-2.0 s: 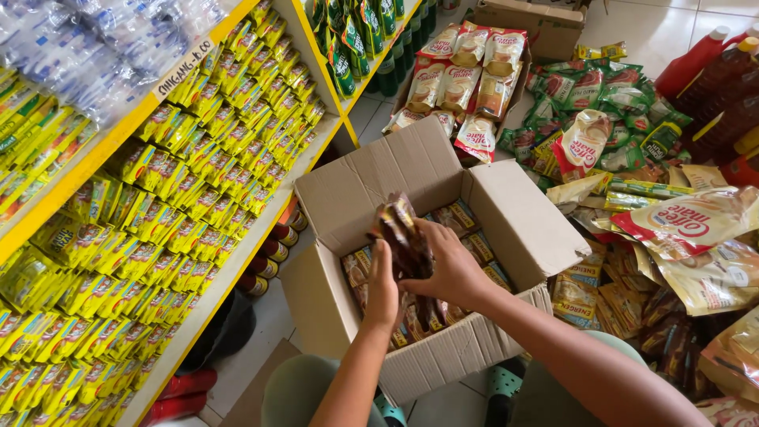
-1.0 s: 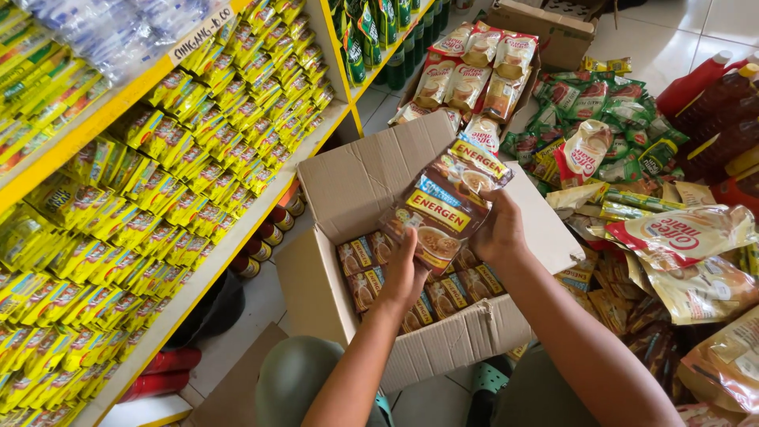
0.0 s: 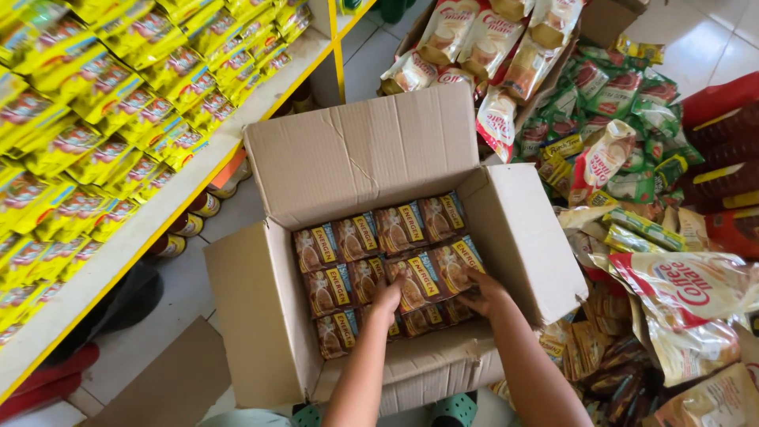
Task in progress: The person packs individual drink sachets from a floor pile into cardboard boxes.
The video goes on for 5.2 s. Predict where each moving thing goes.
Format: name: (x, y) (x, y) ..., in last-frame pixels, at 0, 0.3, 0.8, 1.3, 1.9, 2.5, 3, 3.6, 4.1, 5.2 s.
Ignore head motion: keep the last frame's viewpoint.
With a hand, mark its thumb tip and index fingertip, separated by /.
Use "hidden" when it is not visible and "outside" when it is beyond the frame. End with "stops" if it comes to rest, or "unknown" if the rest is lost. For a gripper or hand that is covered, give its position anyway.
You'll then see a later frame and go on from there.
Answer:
stack of brown Energen sachets: (435, 273) (431, 269) (431, 263) (431, 258) (436, 256) (444, 256) stops
left hand: (403, 270)/(395, 273) (401, 266)/(388, 265) (402, 263)/(379, 264) (399, 260)/(397, 261) (405, 261)/(387, 258) (401, 264)/(387, 262) (394, 259)/(377, 256) (443, 259)/(418, 244) outside outside
right hand: (466, 266)/(466, 269) (463, 265)/(461, 266) (457, 260)/(454, 276) (459, 267)/(471, 274) (452, 270)/(466, 244) (451, 278)/(462, 245) (447, 281)/(453, 251) (479, 266)/(474, 245) outside outside

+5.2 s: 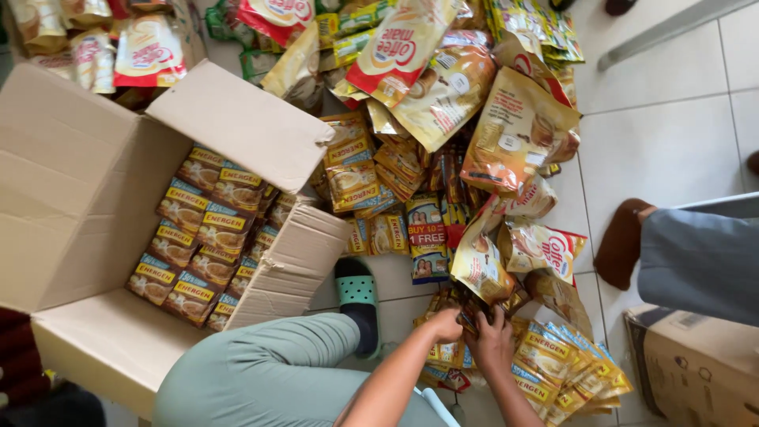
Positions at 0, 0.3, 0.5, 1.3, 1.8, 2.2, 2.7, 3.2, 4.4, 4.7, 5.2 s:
stack of brown Energen sachets: (471, 316) (473, 328) (495, 337) (482, 297) (40, 426) outside outside outside (153, 401) (181, 401) (186, 386)
left hand: (459, 324)/(463, 308) (465, 328)/(470, 317) (488, 323)/(491, 309) (463, 255)/(469, 223) (144, 310)/(181, 275) (92, 374)/(124, 333) (108, 380)/(146, 333) (164, 365)/(186, 332) (138, 361)/(162, 325) (175, 358)/(211, 321) (182, 346)/(220, 312)
right hand: (466, 332)/(477, 309) (478, 339)/(482, 322) (496, 350)/(500, 333) (526, 291)/(518, 263) (208, 376)/(135, 385) outside (177, 406)/(132, 404) outside (182, 344)/(192, 301) (114, 360)/(95, 284) (154, 352)/(173, 302)

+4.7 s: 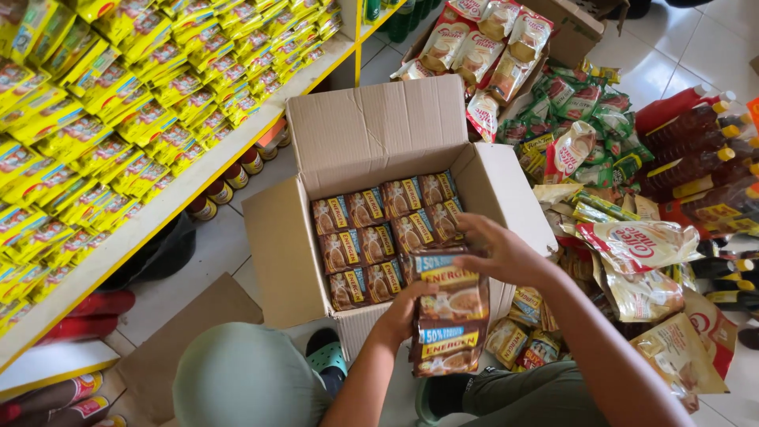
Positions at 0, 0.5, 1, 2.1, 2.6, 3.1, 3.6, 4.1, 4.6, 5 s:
stack of brown Energen sachets: (448, 312) (452, 305) (454, 239) (447, 272) (446, 264) (445, 269) (447, 259) stops
left hand: (433, 285)/(455, 283) (423, 281)/(436, 283) (409, 257)/(405, 258) (417, 277)/(414, 277) (424, 293)/(415, 292) (418, 294)/(404, 284) (416, 240)/(395, 217) (414, 244)/(414, 221) (428, 240)/(423, 215) (517, 258)/(519, 237)
right hand: (457, 256)/(461, 212) (452, 271)/(444, 253) (472, 226)/(475, 227) (468, 265)/(476, 248) (472, 271)/(473, 266) (468, 281)/(468, 279) (453, 229)/(441, 212) (445, 243)/(442, 220) (465, 239)/(455, 223) (551, 309)/(556, 300)

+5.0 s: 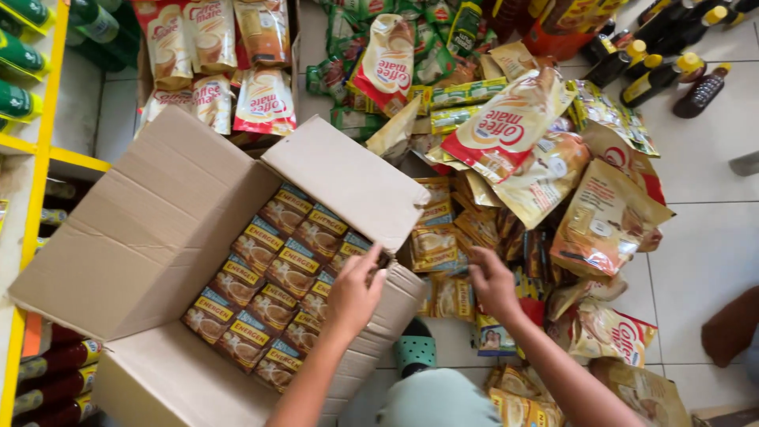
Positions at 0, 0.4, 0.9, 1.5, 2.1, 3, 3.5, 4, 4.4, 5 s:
stack of brown Energen sachets: hidden hidden (564, 257) (564, 257) (562, 255) (534, 283) (527, 281) (526, 283) (516, 278) (408, 257)
gold Coffee-mate pouch: (605, 219) (605, 219) (669, 272) (660, 288) stops
left hand: (384, 272)/(376, 241) (508, 277)/(500, 258) (540, 266)/(529, 261) (547, 289)/(541, 270) (557, 280)/(546, 267) (498, 269)/(480, 257) (509, 278)/(465, 253) (496, 268)/(475, 256) (483, 265)/(464, 254) (356, 266)/(356, 240)
right hand: (470, 265)/(471, 248) (538, 247)/(558, 226) (616, 269)/(623, 252) (560, 272)/(587, 256) (571, 274)/(577, 270) (560, 282)/(589, 267) (551, 274)/(552, 274) (560, 283)/(551, 286) (561, 289)/(549, 289) (474, 256)/(467, 253)

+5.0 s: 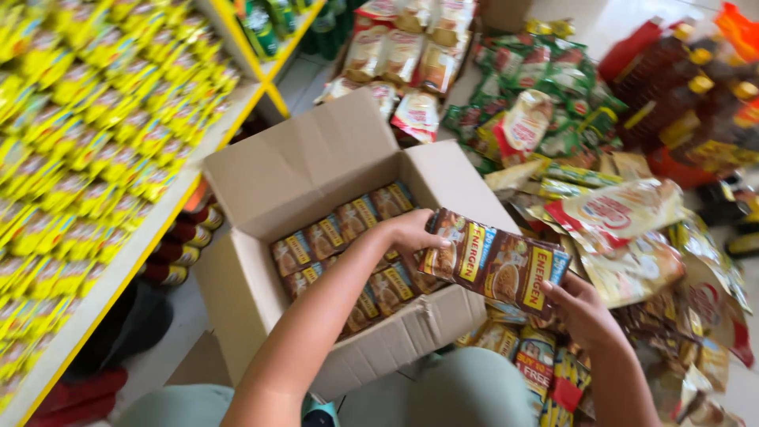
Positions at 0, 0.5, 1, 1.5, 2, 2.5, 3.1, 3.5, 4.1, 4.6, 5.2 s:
stack of brown Energen sachets: (492, 261) (348, 240) (306, 246) (309, 251) (298, 251) stops
stack of brown Energen sachets: (603, 344) (603, 344) (603, 344) (603, 344) (603, 344) (603, 344) (603, 344) (603, 344) (588, 352) (583, 352) (589, 347)
left hand: (448, 249)/(452, 233) (312, 252)/(311, 245) (276, 255)/(259, 251) (284, 261)/(262, 254) (288, 277)/(280, 255) (295, 280)/(281, 261) (300, 276)/(283, 259) (417, 249)/(413, 255) (568, 337)/(558, 332) (582, 345)/(557, 329) (575, 335)/(566, 315)
right hand: (548, 285)/(539, 284) (381, 228)/(384, 224) (337, 236)/(339, 233) (339, 242)/(344, 234) (339, 253)/(327, 235) (338, 258)/(330, 235) (369, 248)/(360, 222) (478, 283)/(472, 264) (618, 380)/(634, 380) (612, 367)/(612, 367) (615, 360)/(617, 352)

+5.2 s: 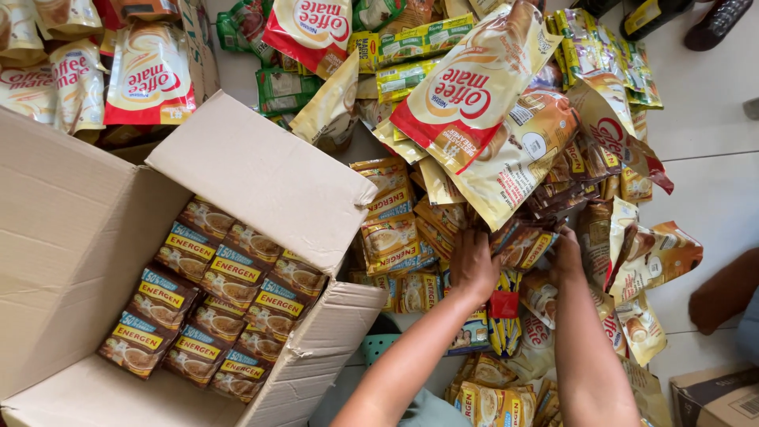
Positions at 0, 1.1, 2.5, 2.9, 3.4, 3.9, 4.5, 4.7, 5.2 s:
stack of brown Energen sachets: (522, 246) (475, 265) (198, 357) (217, 337) (222, 332) (194, 357) stops
left hand: (500, 258)/(484, 239) (448, 290)/(412, 270) (125, 401)/(175, 355) (189, 361)/(203, 360) (193, 359)/(190, 358) (194, 381)/(154, 364) (214, 396)/(167, 359) (210, 393)/(169, 358) (200, 381)/(167, 356)
right hand: (552, 234)/(553, 223) (505, 250)/(524, 218) (219, 318)/(225, 290) (223, 311)/(234, 291) (245, 307)/(246, 281) (224, 328)/(212, 299) (231, 355)/(192, 334) (236, 334)/(199, 332) (227, 326)/(190, 322)

